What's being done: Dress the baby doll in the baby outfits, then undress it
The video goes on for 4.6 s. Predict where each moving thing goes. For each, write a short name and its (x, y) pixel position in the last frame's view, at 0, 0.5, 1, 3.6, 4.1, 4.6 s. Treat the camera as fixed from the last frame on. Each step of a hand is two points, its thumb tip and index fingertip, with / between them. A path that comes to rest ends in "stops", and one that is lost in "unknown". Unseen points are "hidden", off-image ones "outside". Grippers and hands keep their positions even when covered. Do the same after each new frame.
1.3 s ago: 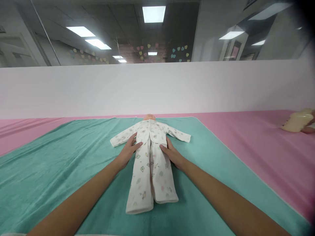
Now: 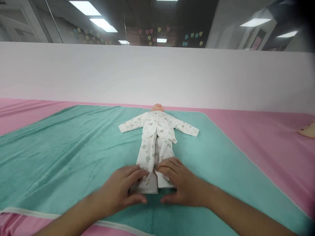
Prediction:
white baby romper with teal print: hidden hidden hidden hidden (249, 179) (241, 161)
left hand: (148, 197)/(151, 173) (146, 181)/(154, 181) (157, 201)/(163, 198) unknown
right hand: (161, 200)/(157, 174) (178, 172)/(169, 179) (173, 196)/(171, 198) unknown

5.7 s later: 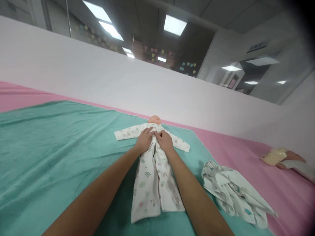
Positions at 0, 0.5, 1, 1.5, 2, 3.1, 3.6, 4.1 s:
white patterned baby jacket: (154, 132) (154, 132) (156, 131) (156, 130) (155, 131) (157, 133) (156, 134) (161, 137)
left hand: (151, 135)/(156, 132) (151, 136)/(156, 127) (150, 140)/(161, 131) (152, 139)/(160, 131) (152, 139)/(159, 129) (152, 140)/(158, 138) (149, 144)/(158, 141) (152, 141)/(152, 141)
right hand: (157, 132)/(160, 138) (157, 130)/(158, 135) (163, 131)/(160, 136) (160, 132)/(157, 133) (159, 132)/(156, 133) (157, 142)/(159, 146) (161, 139)/(161, 143) (176, 145)/(176, 149)

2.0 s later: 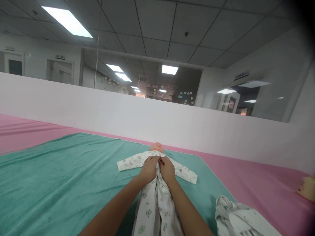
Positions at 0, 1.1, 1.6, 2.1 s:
white patterned baby jacket: (157, 159) (159, 163) (158, 163) (164, 167)
left hand: (153, 168)/(161, 157) (153, 169)/(160, 167) (151, 174)/(160, 170) (153, 171)/(153, 170)
right hand: (160, 160)/(157, 161) (159, 172)/(160, 177) (162, 168)/(163, 172) (180, 175)/(181, 180)

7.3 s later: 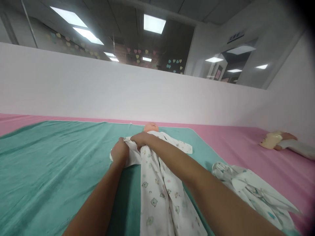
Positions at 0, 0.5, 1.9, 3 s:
baby doll: (152, 142) (159, 138) (157, 140) (154, 140)
white patterned baby jacket: (134, 153) (137, 151) (130, 157) (170, 151)
left hand: (124, 143)/(124, 142) (120, 145)/(122, 143) (125, 142)/(126, 147) (165, 145)/(165, 138)
right hand: (139, 150)/(132, 145) (150, 136)/(143, 132) (178, 144)/(177, 140) (186, 137)/(185, 143)

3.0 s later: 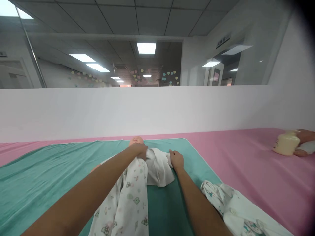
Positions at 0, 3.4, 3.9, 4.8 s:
baby doll: (136, 156) (126, 158) stops
white patterned baby jacket: (159, 167) (139, 178) stops
white patterned baby pants: (127, 200) (127, 200) (127, 200) (122, 214)

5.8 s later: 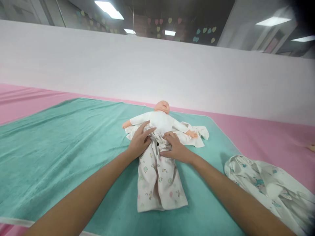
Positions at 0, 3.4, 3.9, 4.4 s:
white patterned baby pants: (158, 170) hidden (167, 213) (141, 188)

